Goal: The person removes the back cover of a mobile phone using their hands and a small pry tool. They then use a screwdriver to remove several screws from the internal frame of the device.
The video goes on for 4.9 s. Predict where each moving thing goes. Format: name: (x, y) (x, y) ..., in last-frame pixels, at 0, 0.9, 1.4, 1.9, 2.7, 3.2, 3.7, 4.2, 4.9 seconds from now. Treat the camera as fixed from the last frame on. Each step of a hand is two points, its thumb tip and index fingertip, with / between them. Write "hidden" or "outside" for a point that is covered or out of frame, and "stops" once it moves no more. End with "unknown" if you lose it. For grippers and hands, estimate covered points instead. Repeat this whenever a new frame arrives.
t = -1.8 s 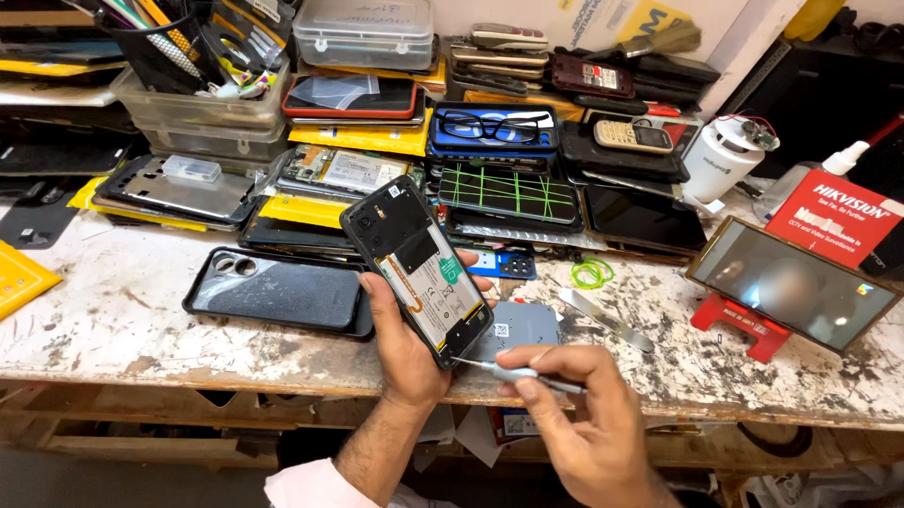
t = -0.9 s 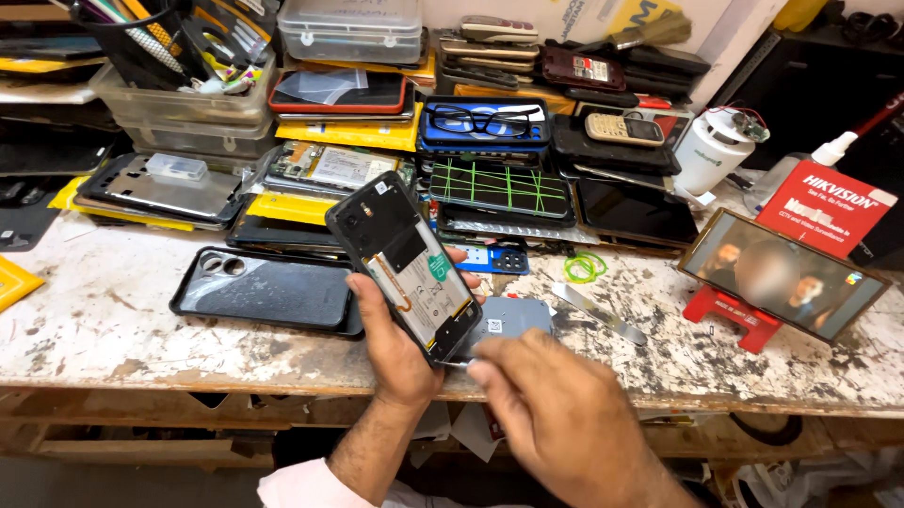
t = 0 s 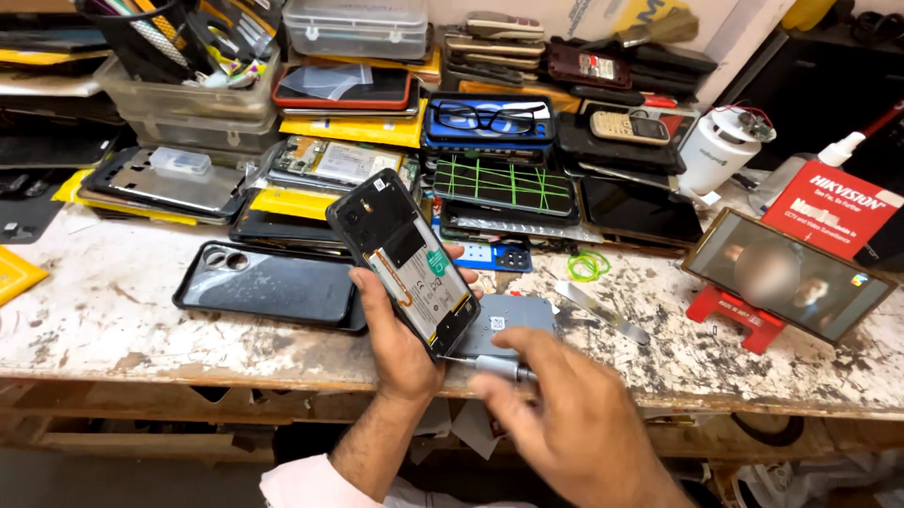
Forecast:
black smartphone with exposed battery: (404, 264) (408, 263) (458, 296) (478, 295) (458, 282) (454, 275) (453, 273) (447, 271) (442, 265)
small silver screwdriver: (497, 365) (500, 362) (541, 327) (564, 342) (513, 376) (513, 367) (511, 364) (518, 361) (529, 350)
left hand: (349, 276)/(428, 235) (355, 274)/(432, 235) (416, 288)/(483, 273) (444, 269)/(504, 278) (408, 267)/(496, 269) (406, 259)/(488, 262) (406, 257)/(484, 259) (402, 254)/(484, 259) (402, 252)/(471, 248)
right hand: (492, 384)/(503, 350) (504, 385)/(506, 359) (545, 340)/(548, 321) (568, 363)/(572, 338) (512, 393)/(520, 363) (518, 390)/(515, 355) (519, 381)/(514, 348) (512, 375)/(517, 343) (545, 370)/(539, 347)

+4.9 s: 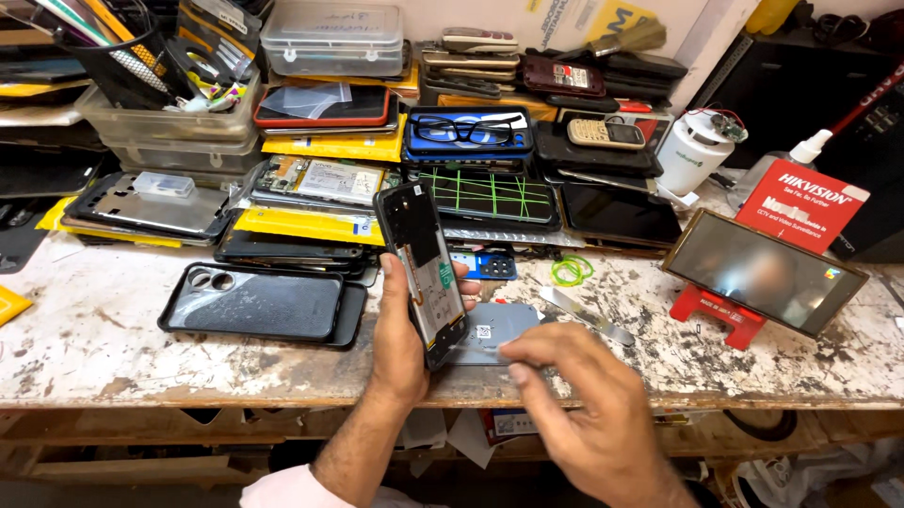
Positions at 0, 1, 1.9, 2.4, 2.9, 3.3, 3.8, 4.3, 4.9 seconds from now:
black smartphone with exposed battery: (421, 274) (433, 303) (451, 344) (438, 354) (498, 396) (493, 401) (483, 404) (476, 401) (489, 390)
small silver screwdriver: (503, 354) (651, 310) (570, 299) (594, 303) (618, 306) (639, 309) stops
flat metal pry tool: (586, 315) (586, 315) (586, 315) (615, 299) (771, 320) (780, 401) (759, 402) (742, 399) hidden
left hand: (380, 263)/(449, 256) (382, 269)/(466, 274) (437, 322)/(461, 306) (406, 333)/(462, 281) (474, 442)/(538, 397) (473, 425)/(527, 411) (461, 370)/(526, 399) (445, 365)/(527, 382) (454, 381)/(528, 379)
right hand: (522, 373)/(516, 351) (640, 313)/(661, 307) (564, 307)/(576, 292) (563, 308)/(574, 303) (600, 332)/(590, 313) (555, 410)/(554, 379) (548, 397)/(549, 369) (552, 401)/(558, 361) (565, 368)/(575, 349)

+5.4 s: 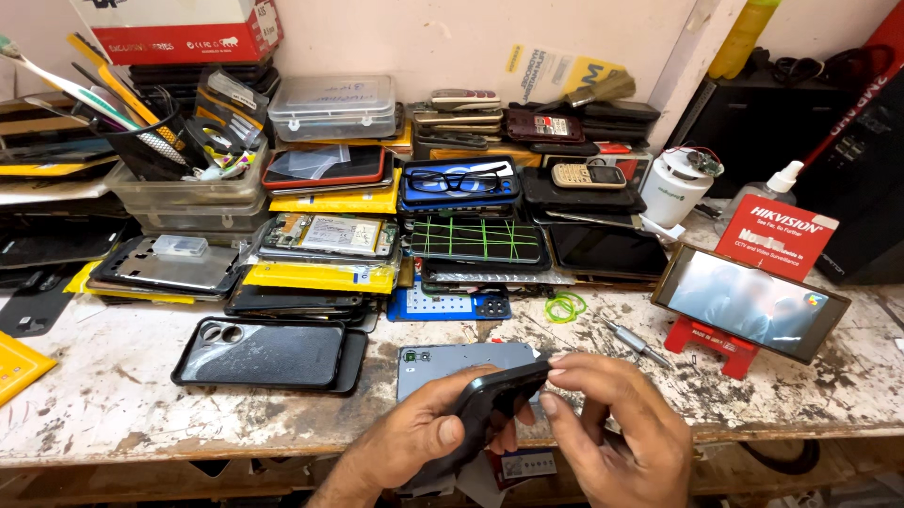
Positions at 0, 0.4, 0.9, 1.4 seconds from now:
black smartphone with exposed battery: (477, 421) (479, 416) (463, 402) (460, 407)
flat metal pry tool: (616, 442) (612, 423) hidden hidden
phone display panel: (480, 428) (483, 428) (486, 445) (525, 489)
left hand: (449, 422)/(522, 388) (447, 421)/(520, 394) (440, 373)/(504, 374) (436, 369)/(503, 366)
right hand: (547, 399)/(559, 376) (542, 415)/(568, 386) (564, 420)/(571, 392) (599, 446)/(618, 427)

